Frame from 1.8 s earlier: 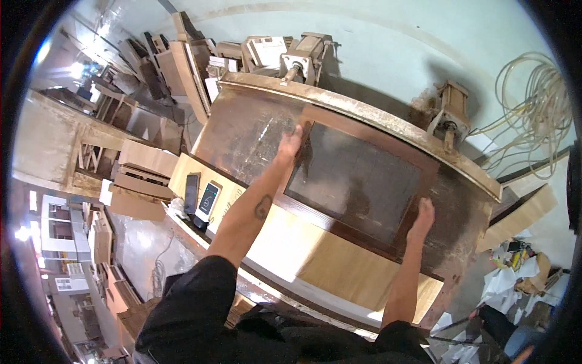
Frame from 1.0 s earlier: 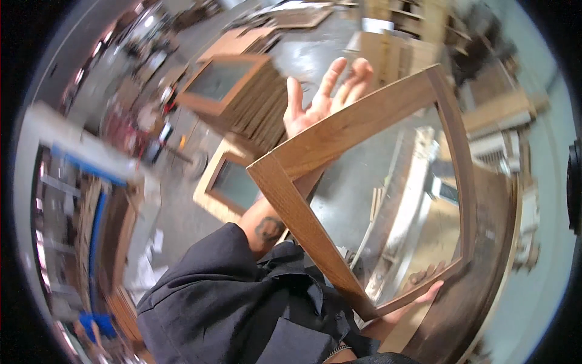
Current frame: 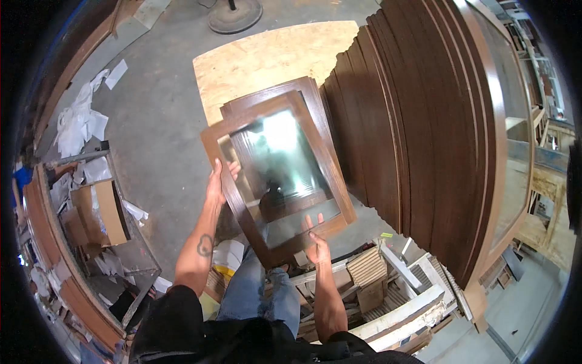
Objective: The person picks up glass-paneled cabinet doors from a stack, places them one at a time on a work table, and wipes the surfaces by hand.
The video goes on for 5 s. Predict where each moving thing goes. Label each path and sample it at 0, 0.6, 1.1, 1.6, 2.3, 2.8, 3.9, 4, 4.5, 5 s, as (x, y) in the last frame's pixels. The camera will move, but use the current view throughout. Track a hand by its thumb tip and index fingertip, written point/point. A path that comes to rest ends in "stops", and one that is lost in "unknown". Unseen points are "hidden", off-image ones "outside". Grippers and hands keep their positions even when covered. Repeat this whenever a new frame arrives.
wood-framed glass cabinet door: (278, 175) (279, 144) (280, 133) hidden hidden hidden hidden hidden hidden hidden
wood-framed glass cabinet door: hidden hidden hidden (206, 299) (205, 290) (196, 298) outside outside (329, 361) (331, 359)
left hand: (217, 159)/(229, 163) (238, 148)/(236, 153) (242, 162)/(239, 173) (367, 299)/(362, 291) (338, 337)/(339, 321) (349, 319)/(347, 308) outside/(347, 363) outside/(350, 360) (363, 361)/(372, 356) (362, 357)/(372, 354)
right hand: (311, 236)/(319, 216) (301, 230)/(298, 231) (274, 311)/(268, 311) (227, 277)/(225, 264) (230, 282)/(239, 276) (201, 291)/(196, 280) outside outside outside outside

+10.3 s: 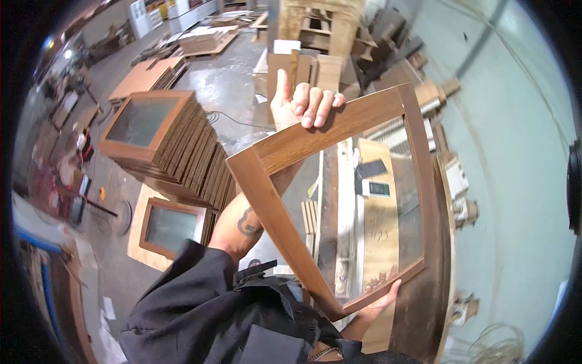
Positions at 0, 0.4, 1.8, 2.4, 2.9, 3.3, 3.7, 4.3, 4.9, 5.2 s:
wood-framed glass cabinet door: (350, 209) (281, 198) (348, 285) (349, 282) (348, 283) (346, 282) (347, 283) (349, 280) (348, 279) (346, 270)
left hand: (287, 74)/(297, 118) (159, 144)/(203, 107) (335, 237)/(333, 217) (332, 236)/(338, 224) (313, 213)/(313, 204) (312, 206)/(325, 194) (320, 210)/(322, 207) (342, 224)/(326, 221) (305, 237)/(300, 241) (285, 255)/(284, 263)
right hand: (402, 283)/(395, 268) (380, 245)/(365, 234) (392, 299)/(397, 309) (394, 297)/(399, 308) (395, 298)/(401, 308) (395, 299)/(401, 311) (395, 299)/(400, 311) (394, 299)/(398, 308) (397, 301)/(397, 301) (401, 281)/(401, 287)

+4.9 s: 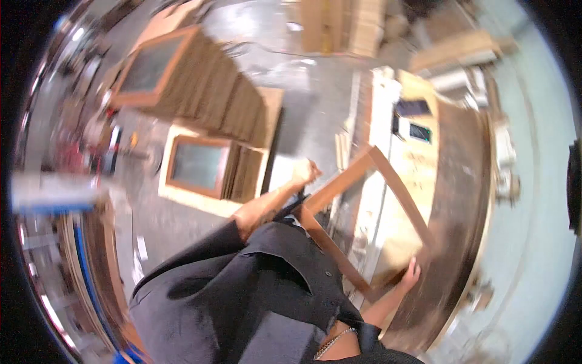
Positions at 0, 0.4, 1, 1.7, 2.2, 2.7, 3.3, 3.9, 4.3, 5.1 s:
wood-framed glass cabinet door: (368, 223) (367, 213) (237, 189) (208, 171) (212, 169) hidden hidden hidden hidden hidden
wood-framed glass cabinet door: hidden hidden hidden hidden hidden (280, 303) (279, 294) (238, 326) (248, 357) (429, 252)
left hand: (322, 172)/(317, 175) (298, 191)/(299, 199) (199, 223)/(208, 217) (182, 198)/(189, 204) (233, 227)/(233, 232) (261, 161)/(257, 163) (310, 201)/(303, 186) (351, 213)/(340, 205) (386, 221)/(374, 222) (451, 198)/(441, 195)
right hand: (415, 259)/(415, 259) (423, 239)/(422, 245) (261, 165)/(270, 172) (233, 173)/(240, 174) (292, 237)/(290, 244) (273, 263)/(271, 258) (276, 265)/(273, 253) (229, 335)/(230, 333) outside (425, 297)/(415, 301)

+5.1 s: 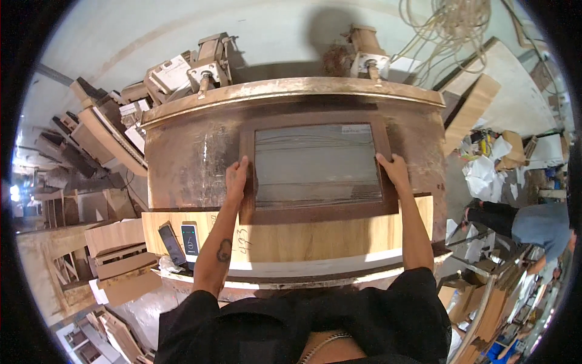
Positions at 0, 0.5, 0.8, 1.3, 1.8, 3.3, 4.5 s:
wood-framed glass cabinet door: (316, 166) (307, 156) (306, 155) (307, 154) (313, 157) (309, 155) (308, 156)
left hand: (242, 159)/(244, 167) (249, 143)/(230, 137) stops
right hand: (376, 154)/(384, 158) (363, 142)/(379, 131) (365, 145)/(379, 134) (367, 144)/(372, 129) (368, 144)/(373, 130) (360, 144)/(374, 127) (359, 141)/(377, 134)

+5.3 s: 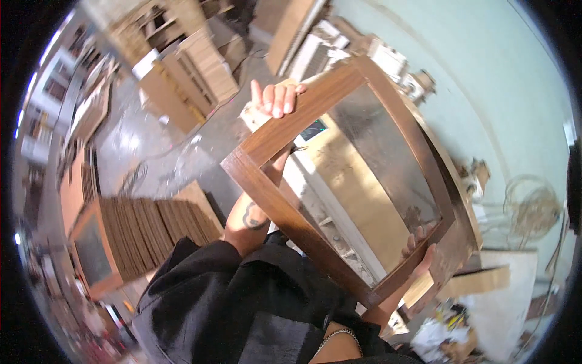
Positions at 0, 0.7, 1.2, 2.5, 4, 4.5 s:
wood-framed glass cabinet door: (350, 182) (266, 229) (288, 246) (260, 252) (191, 286) hidden
left hand: (266, 82)/(268, 113) (122, 272)/(135, 238) (193, 238)/(181, 230) (197, 278)/(200, 279) (250, 311)/(256, 318) (217, 246)/(212, 253)
right hand: (434, 249)/(430, 231) (406, 208)/(395, 189) (416, 222)/(400, 193) (343, 214)/(318, 194) (262, 275)/(264, 274) (299, 303)/(300, 302)

